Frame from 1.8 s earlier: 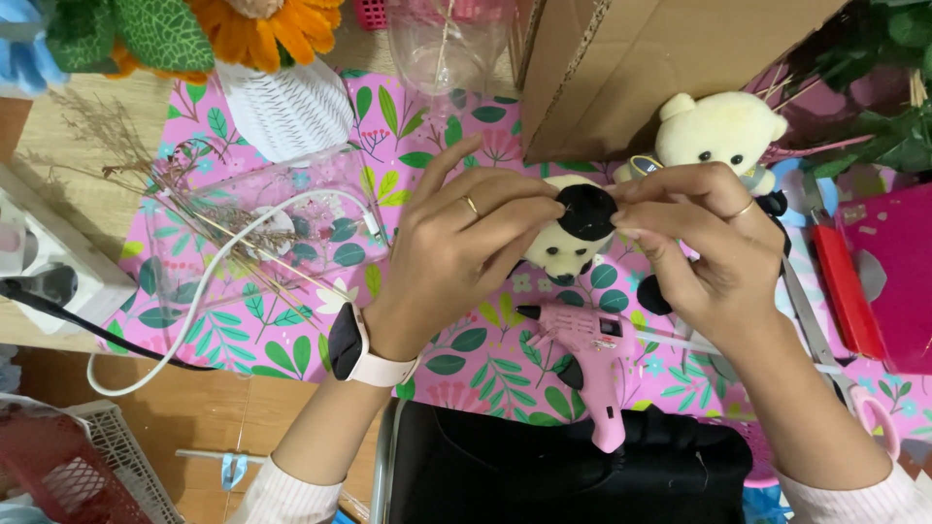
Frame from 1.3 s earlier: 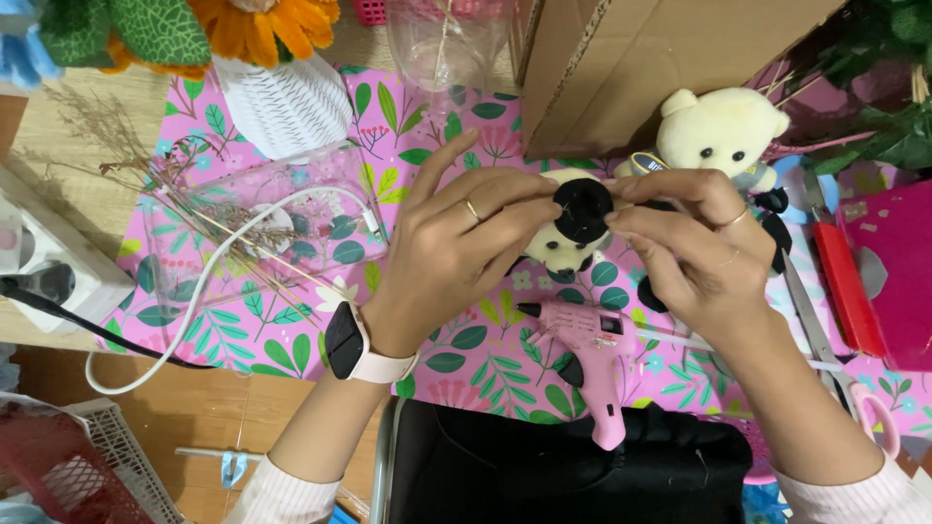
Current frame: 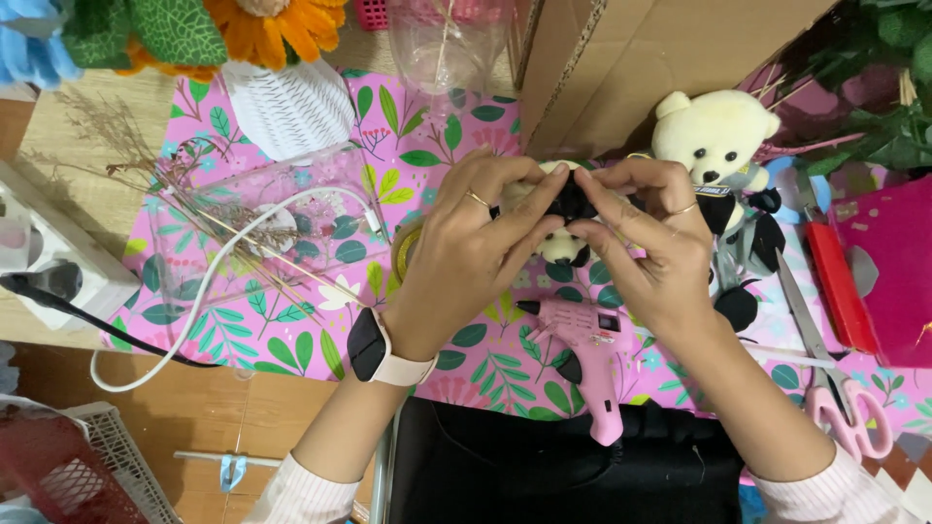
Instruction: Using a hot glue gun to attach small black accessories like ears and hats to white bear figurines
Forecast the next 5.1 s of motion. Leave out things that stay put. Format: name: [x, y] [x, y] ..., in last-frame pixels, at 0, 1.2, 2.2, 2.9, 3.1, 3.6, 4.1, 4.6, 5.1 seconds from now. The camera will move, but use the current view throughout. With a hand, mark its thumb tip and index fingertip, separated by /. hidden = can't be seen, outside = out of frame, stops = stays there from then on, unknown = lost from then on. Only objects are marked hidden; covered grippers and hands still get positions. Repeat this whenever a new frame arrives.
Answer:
cream teddy bear with black outfit: [561, 236] [572, 238] [578, 259] stops
black felt hat base ring: [571, 199] [585, 198] [598, 232] stops
black felt circle: hidden [679, 302] [679, 302] [679, 302] [679, 302] [647, 285] [608, 445] [543, 409] [530, 413]
pink hot glue gun: [590, 344] [590, 344] [590, 344] [590, 344] [590, 344] [590, 344] [590, 344] [610, 352] [643, 466]
left hand: [559, 215]/[568, 163] [574, 245]/[574, 170] [558, 235]/[565, 154] [511, 422]/[519, 428] [565, 447]/[567, 440] [556, 457]/[578, 425] [616, 472]/[606, 471] [527, 416]/[544, 411] [513, 427]/[522, 398]
right hand: [575, 225]/[585, 175] [565, 288]/[617, 180] [624, 272]/[651, 142] [736, 342]/[727, 311] [681, 324]/[661, 301] [652, 302]/[639, 276] [627, 448]/[633, 437] [600, 400]/[624, 395] [612, 498]/[616, 452]

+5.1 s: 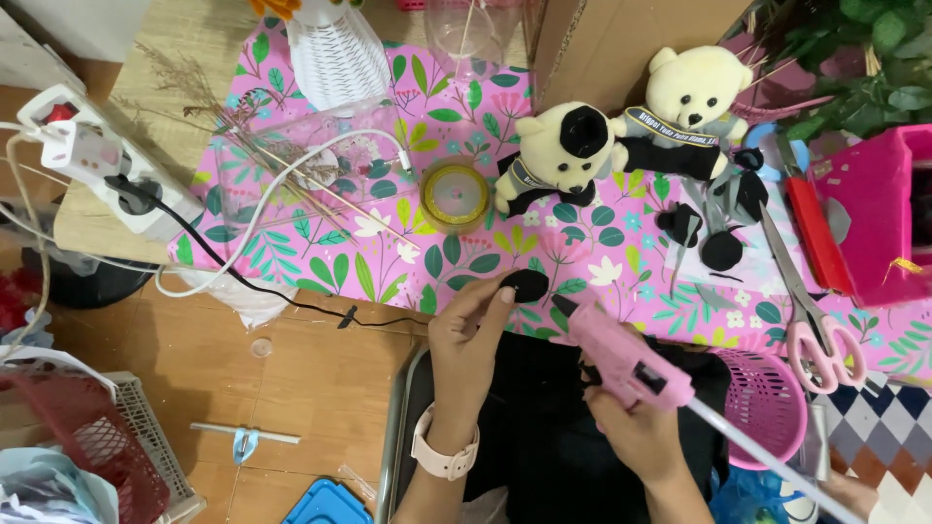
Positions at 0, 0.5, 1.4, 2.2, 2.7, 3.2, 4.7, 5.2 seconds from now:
cream teddy bear with black outfit: [559, 157] [559, 157] [559, 157] [559, 157] [559, 157] [559, 157] [574, 122] [578, 127]
black felt hat base ring: [582, 131] [582, 131] [582, 131] [582, 131] [582, 131] hidden [583, 91] [586, 95]
black felt circle: [524, 285] [533, 291] [538, 272] [591, 99] [600, 95] [597, 99] [583, 78] [587, 86]
pink hot glue gun: [623, 360] [619, 356] [620, 294] [616, 252] stops
left hand: [510, 292]/[518, 275] [518, 300]/[529, 282] [523, 278]/[531, 263] [570, 117]/[582, 93] [575, 110]/[593, 82] [584, 119]/[600, 92] [548, 134]/[584, 42] [558, 133]/[592, 60]
right hand: [596, 390]/[600, 350] [589, 383]/[585, 376] [607, 329]/[610, 343] [650, 177]/[642, 169] [591, 147]/[605, 111] [597, 139]/[613, 106] [623, 105]/[587, 50] [625, 108]/[585, 63]

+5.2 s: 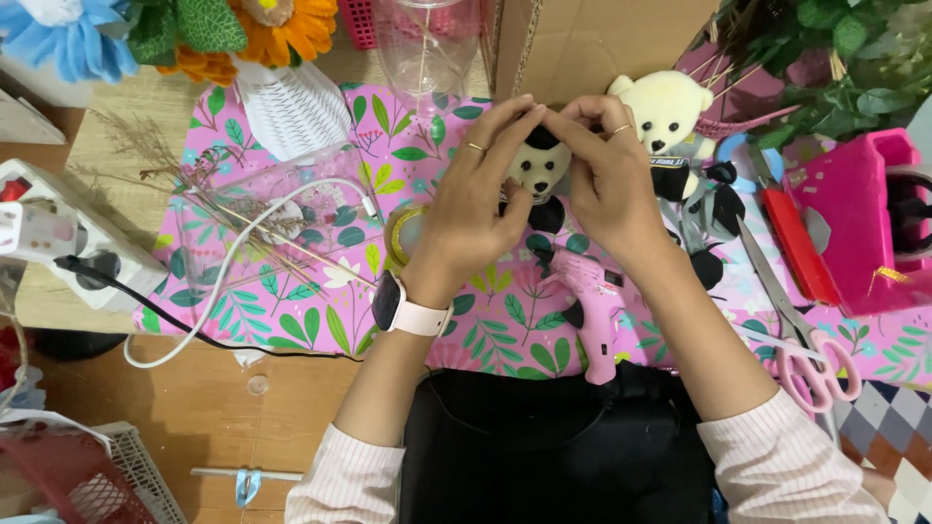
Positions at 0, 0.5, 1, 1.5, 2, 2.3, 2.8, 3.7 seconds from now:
left hand: [517, 183]/[541, 111] [511, 182]/[525, 95] [512, 180]/[513, 90] [504, 181]/[484, 65] [508, 179]/[489, 67] [485, 170]/[489, 73] [486, 172]/[495, 73] [499, 182]/[519, 89]
right hand: [585, 149]/[537, 110] [593, 147]/[541, 98] [586, 141]/[539, 104] [597, 156]/[541, 108] [599, 156]/[544, 108] [605, 157]/[553, 89] [587, 157]/[533, 114] [595, 152]/[540, 113]

